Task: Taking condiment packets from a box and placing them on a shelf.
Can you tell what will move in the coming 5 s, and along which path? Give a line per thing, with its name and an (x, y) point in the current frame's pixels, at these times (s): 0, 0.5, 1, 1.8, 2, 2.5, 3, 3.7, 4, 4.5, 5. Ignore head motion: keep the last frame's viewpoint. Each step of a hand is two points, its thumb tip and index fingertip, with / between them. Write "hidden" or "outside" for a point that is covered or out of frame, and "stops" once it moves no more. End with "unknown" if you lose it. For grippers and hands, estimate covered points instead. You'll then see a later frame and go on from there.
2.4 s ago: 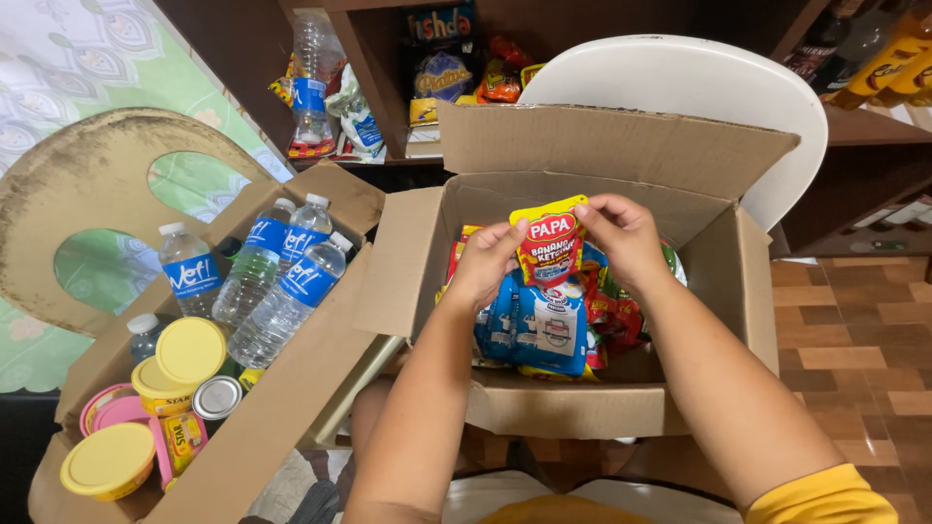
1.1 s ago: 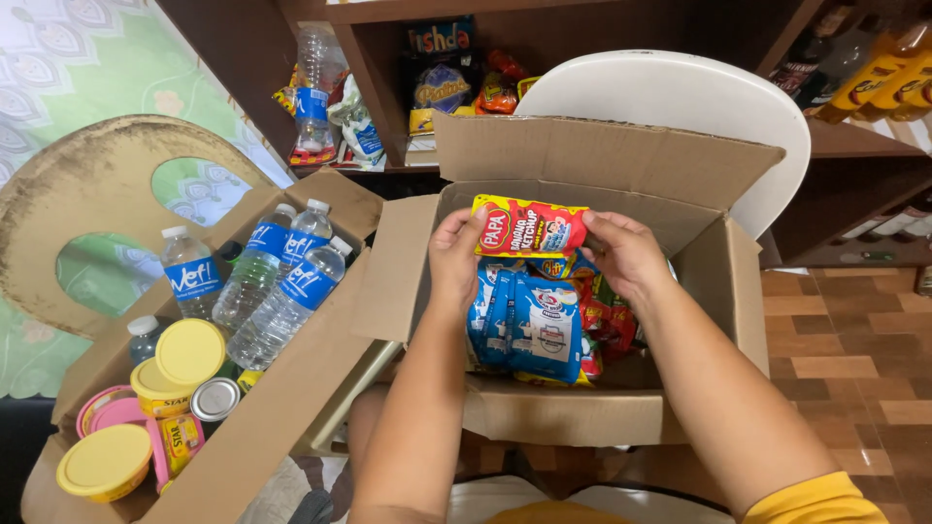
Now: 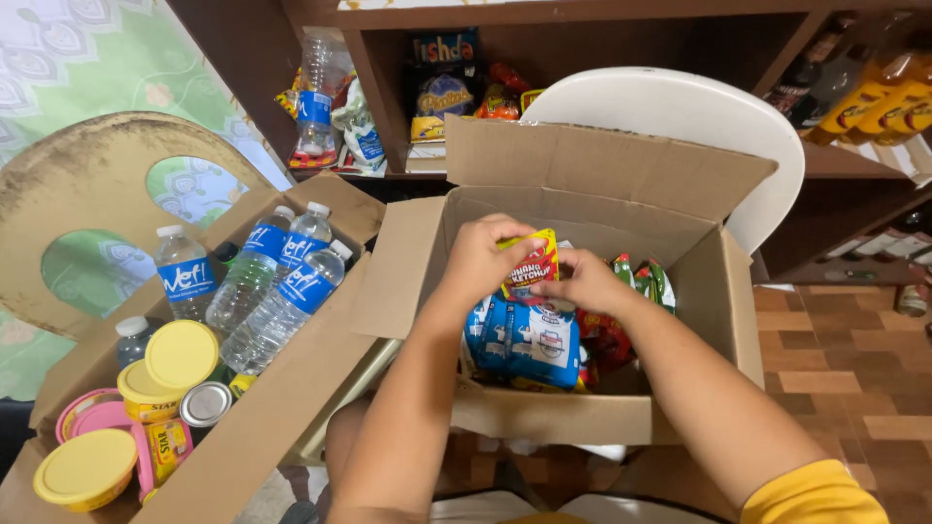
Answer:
red and yellow Papa banana ketchup pouch: (530, 266) (529, 227) (467, 78) outside outside outside outside outside outside outside outside
left hand: (537, 243)/(531, 234) (517, 263)/(513, 241) (459, 129)/(458, 110) outside outside outside outside outside outside outside outside
right hand: (535, 292)/(530, 275) (536, 253)/(528, 235) (517, 125)/(514, 110) outside outside outside outside outside outside outside outside

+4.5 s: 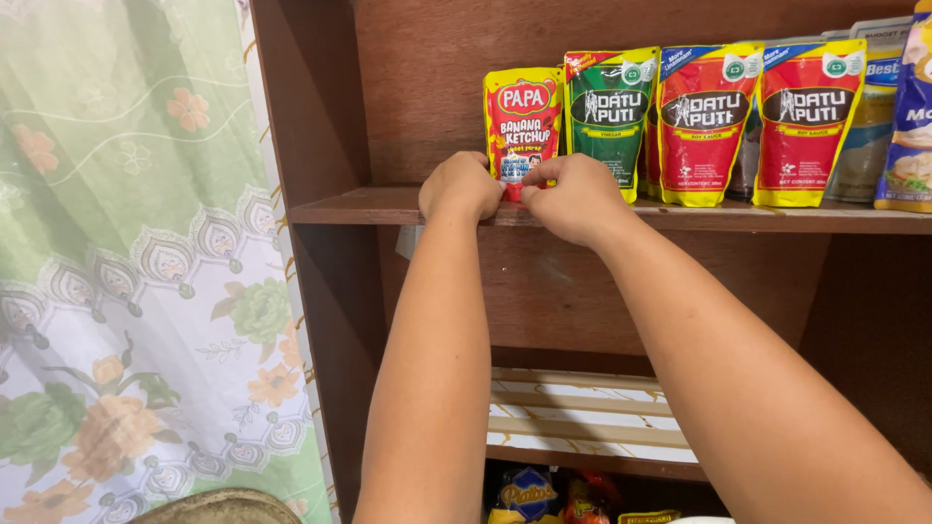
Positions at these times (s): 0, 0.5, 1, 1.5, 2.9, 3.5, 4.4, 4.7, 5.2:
red and yellow Papa banana ketchup pouch: (523, 132) (537, 145) (537, 145) hidden hidden hidden hidden hidden hidden
left hand: (497, 193)/(489, 167) (479, 183)/(468, 145) (663, 435)/(673, 376) outside outside outside outside outside outside
right hand: (528, 193)/(528, 186) (530, 223)/(525, 207) (684, 490)/(662, 468) outside outside outside outside outside outside

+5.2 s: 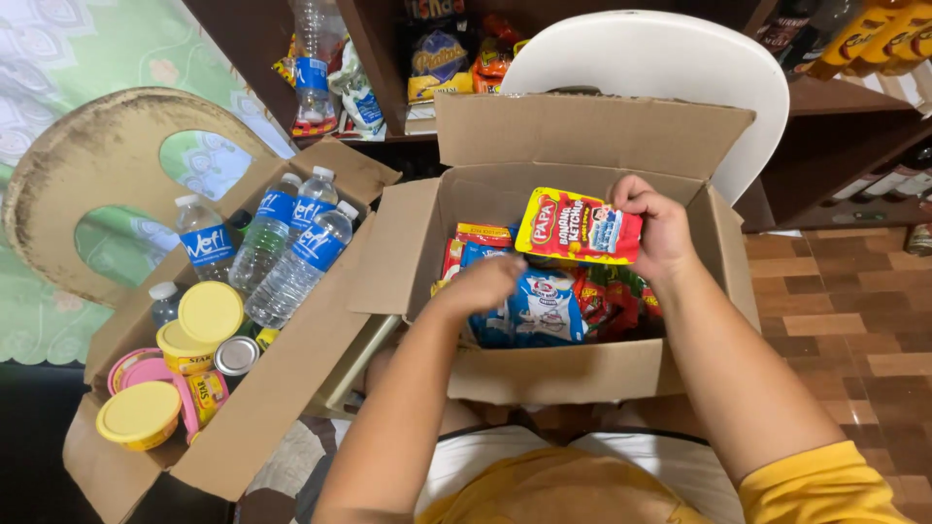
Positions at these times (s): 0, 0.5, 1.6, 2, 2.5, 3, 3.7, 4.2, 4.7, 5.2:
red and yellow Papa banana ketchup pouch: (580, 227) (556, 229) (545, 228) (545, 238) (535, 224) (546, 235) (546, 200) (542, 187) (542, 195) (509, 223)
left hand: (524, 264)/(521, 273) (511, 211)/(525, 208) (538, 229)/(538, 214) (531, 227)/(542, 218) (511, 219)/(529, 196) (536, 227)/(528, 223) (521, 210)/(511, 190) (487, 189)/(500, 184) (487, 194)/(499, 189) (485, 189)/(485, 188)
right hand: (629, 206)/(624, 204) (605, 200)/(610, 194) (557, 228)/(572, 211) (559, 232)/(567, 219) (546, 224)/(560, 217) (555, 223)/(557, 217) (603, 190)/(603, 191) (604, 187)/(601, 186) (609, 184)/(602, 184) (563, 215)/(562, 195)

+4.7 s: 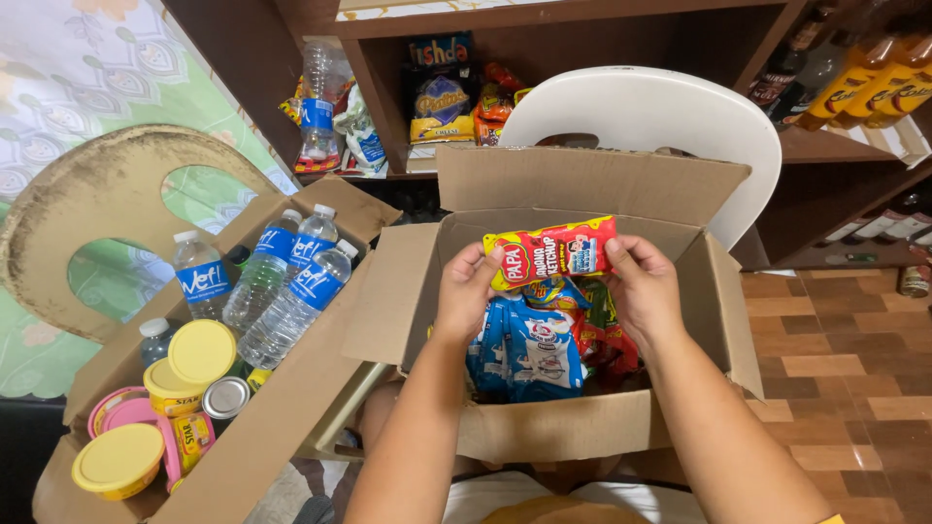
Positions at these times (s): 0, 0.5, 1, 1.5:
red and yellow Papa banana ketchup pouch: (550, 252) (518, 278) (556, 263) (553, 261)
left hand: (497, 250)/(508, 245) (495, 246)/(495, 244) (531, 269)/(528, 264) (522, 264)/(526, 267)
right hand: (616, 243)/(609, 242) (572, 273)/(570, 252) (565, 276)/(554, 265) (584, 258)/(567, 258)

